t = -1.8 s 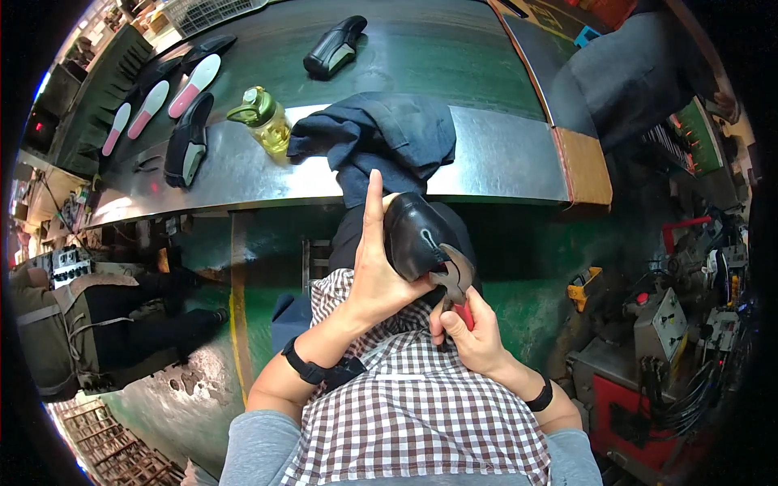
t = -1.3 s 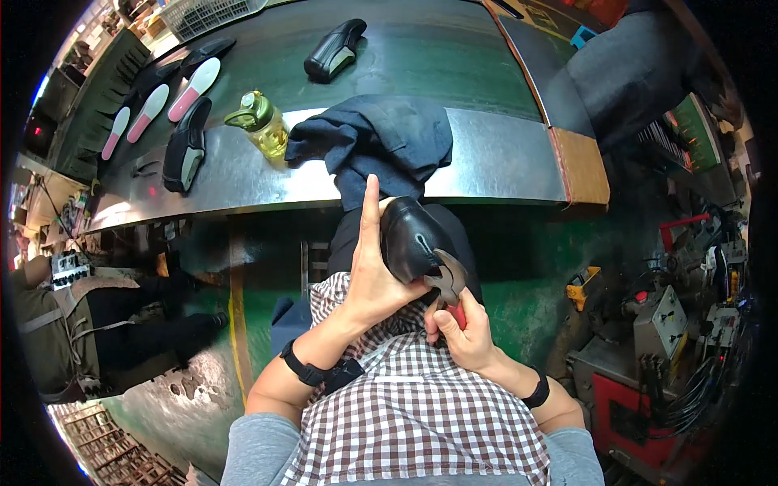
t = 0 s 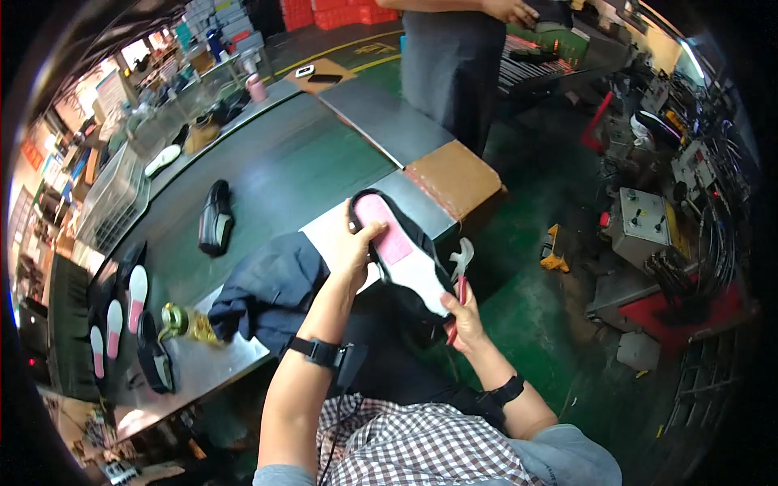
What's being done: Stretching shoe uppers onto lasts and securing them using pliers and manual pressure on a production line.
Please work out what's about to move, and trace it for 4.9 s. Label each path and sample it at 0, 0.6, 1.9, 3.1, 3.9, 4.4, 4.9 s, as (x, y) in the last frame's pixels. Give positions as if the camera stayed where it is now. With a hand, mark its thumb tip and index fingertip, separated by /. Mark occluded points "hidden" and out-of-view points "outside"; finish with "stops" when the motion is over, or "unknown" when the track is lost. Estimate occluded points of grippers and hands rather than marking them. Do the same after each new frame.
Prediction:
red-handled lasting pliers: (461, 279) (481, 170) (374, 301) (346, 401) (341, 412) (366, 352) (322, 345)
black shoe with pink and white bottom: (399, 253) (462, 160) stops
black shoe with pink and white bottom: (215, 219) (215, 219) (235, 207) (222, 405) (330, 451) (343, 387) (346, 384)
left hand: (381, 222)/(349, 199) (384, 316)/(356, 274) (242, 231)/(201, 219) outside/(222, 462) (253, 440)/(316, 456) (308, 377)/(289, 358) (306, 396)/(291, 363)
right hand: (441, 295)/(447, 274) (464, 184)/(483, 186) (356, 330)/(351, 321) (386, 403)/(358, 400) (375, 446)/(351, 415) (379, 385)/(368, 371) (339, 390)/(329, 354)

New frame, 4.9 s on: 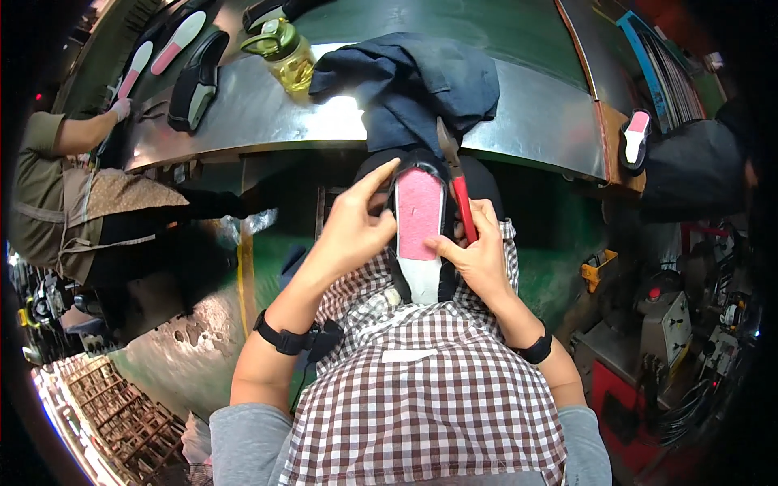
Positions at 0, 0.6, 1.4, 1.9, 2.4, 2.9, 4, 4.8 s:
red-handled lasting pliers: (457, 176) (467, 196) (483, 228) (477, 226) (485, 226) (484, 247) (488, 313) (462, 269)
black shoe with pink and white bottom: (421, 231) (427, 235) (426, 231) (424, 229) (429, 233) (434, 232) (435, 261) (407, 234)
left hand: (386, 219)/(394, 170) (399, 273)/(397, 202) (430, 167)/(432, 157) (429, 176)/(430, 151) (445, 229)/(427, 146) (446, 248)/(417, 155) (435, 281)/(368, 183) (418, 263)/(392, 169)
right hand: (436, 238)/(453, 191) (458, 263)/(465, 224) (501, 291)/(469, 258) (494, 280)/(465, 249) (515, 280)/(474, 257) (492, 298)/(480, 312) (452, 319)/(457, 309) (472, 318)/(444, 283)

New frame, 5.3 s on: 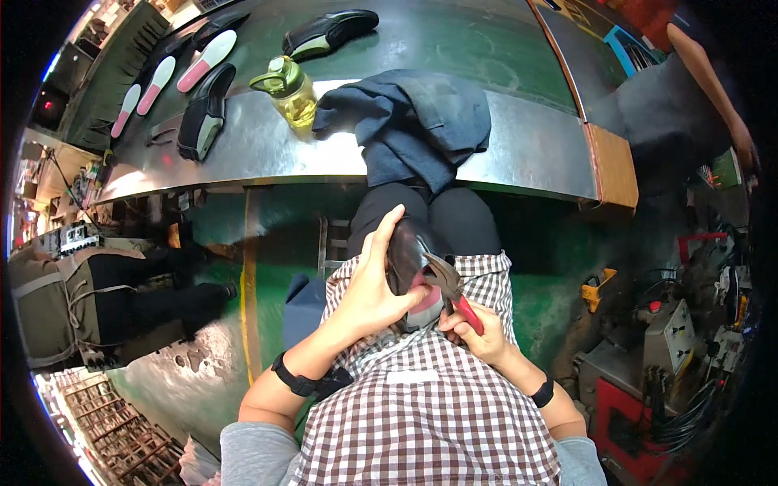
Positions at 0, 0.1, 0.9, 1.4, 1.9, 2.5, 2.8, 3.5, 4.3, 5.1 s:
red-handled lasting pliers: (455, 294) (453, 290) (454, 244) (458, 233) (606, 148) (619, 139) (617, 170) (523, 219) (525, 184) (468, 145)
black shoe with pink and white bottom: (415, 270) (411, 271) (421, 260) (420, 260) (570, 179) (599, 156) (607, 147) (607, 156) stops
black shoe with pink and white bottom: (329, 33) (329, 33) (329, 33) (329, 33) (329, 33) (329, 33) (329, 33) (353, 36) (469, 227) (444, 265)
left hand: (421, 290)/(396, 208) (421, 288)/(393, 208) (414, 306)/(389, 227) (403, 300)/(402, 217) (637, 412)/(689, 334) unknown
right hand: (455, 326)/(442, 323) (459, 327)/(444, 323) (449, 294)/(447, 263) (453, 277)/(455, 248) (592, 175)/(592, 155) (612, 152)/(619, 145) (605, 184)/(610, 176) (513, 234)/(518, 221) (537, 227)/(503, 213) (458, 196)/(451, 181)

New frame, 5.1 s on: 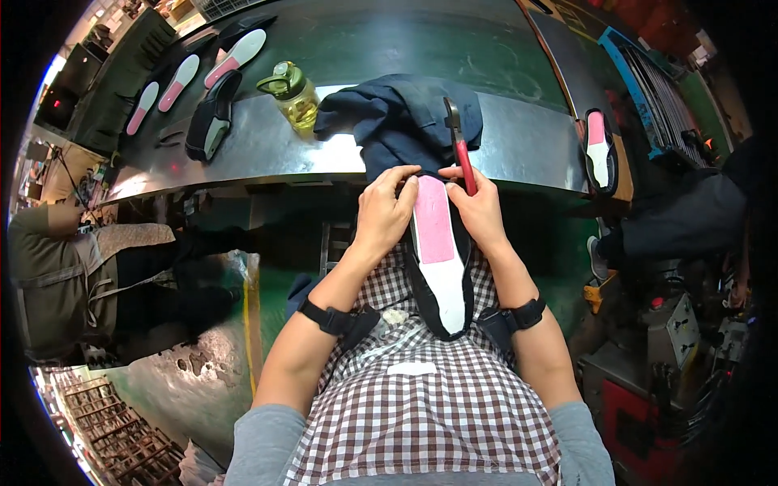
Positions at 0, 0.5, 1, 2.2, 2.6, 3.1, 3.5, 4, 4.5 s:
red-handled lasting pliers: (458, 140) (437, 148) (444, 151) (505, 253) (496, 278) (480, 273) (469, 266) (472, 293) (477, 299)
black shoe with pink and white bottom: (438, 252) (429, 261) (432, 259) (448, 263) (446, 262) (417, 239) (413, 238) (423, 248) (433, 260)
left hand: (412, 180)/(414, 168) (408, 190)/(404, 188) (420, 197)/(412, 188) (461, 261)/(440, 186) (459, 268)/(418, 176) (435, 263)/(376, 188) (431, 257)/(372, 178) (431, 273)/(366, 192) (440, 285)/(368, 198)
right hand: (450, 188)/(443, 174) (435, 189)/(437, 185) (439, 192)/(440, 185) (528, 291)/(510, 310) (490, 313)/(487, 308) (486, 308)/(480, 315) (477, 296)/(469, 309) (447, 313)/(449, 309) (445, 313)/(445, 290)

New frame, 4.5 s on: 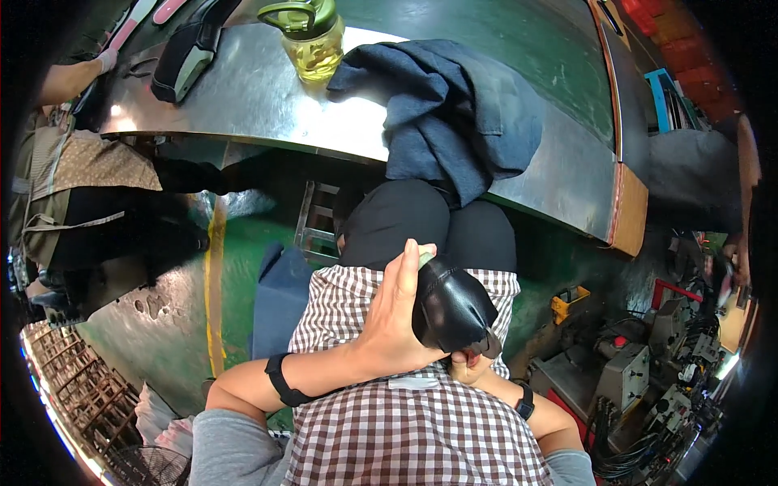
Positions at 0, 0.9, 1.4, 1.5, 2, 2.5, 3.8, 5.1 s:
red-handled lasting pliers: (483, 347) (472, 284) (463, 283) (456, 289) (449, 281) (506, 259) (661, 194) (588, 236)
black shoe with pink and white bottom: (452, 306) (429, 294) (410, 292) (401, 292) (398, 288) (435, 280) (632, 204) (634, 196)
left hand: (455, 339)/(404, 234) (400, 342)/(388, 267) (392, 345)/(367, 286) (389, 345)/(365, 291) (392, 340)/(375, 297) (407, 341)/(408, 299) (460, 91)/(442, 34) outside
right hand: (447, 356)/(449, 325) (447, 326)/(466, 317) (455, 328)/(462, 320) (452, 332)/(458, 322) (448, 325)/(455, 310) (488, 319)/(493, 310) (648, 213)/(650, 212) (568, 248)/(568, 252)

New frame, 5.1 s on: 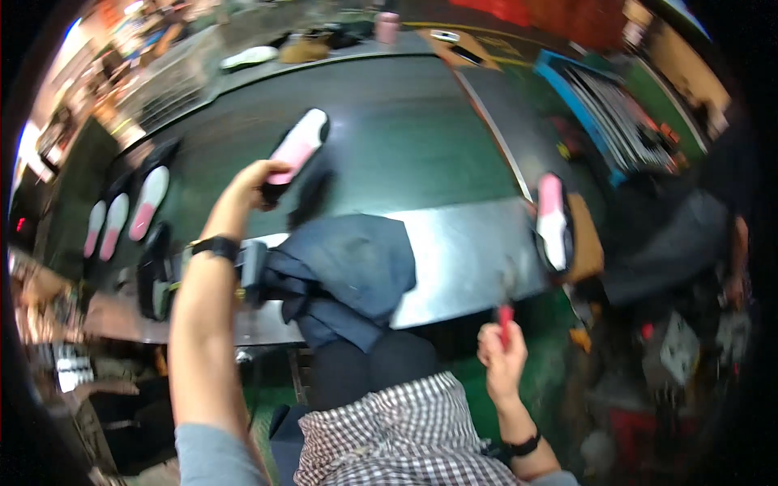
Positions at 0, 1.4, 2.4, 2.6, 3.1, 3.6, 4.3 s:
red-handled lasting pliers: (504, 310) (365, 350) (387, 393) (401, 386) (409, 376) (464, 441) (443, 448)
black shoe with pink and white bottom: (295, 151) (377, 422) (388, 450) (392, 449) (398, 444) (398, 441) (403, 455)
left hand: (290, 168)/(285, 174) (341, 378)/(345, 367) (379, 421)/(379, 406) (380, 422)/(384, 406) (387, 412)/(387, 396) (390, 409)/(394, 390) (406, 427)/(404, 384)
right hand: (487, 332)/(490, 335) (363, 386)/(376, 372) (394, 423)/(398, 408) (397, 415)/(408, 406) (407, 408)/(416, 399) (465, 479)/(455, 452) (454, 479)/(450, 471)

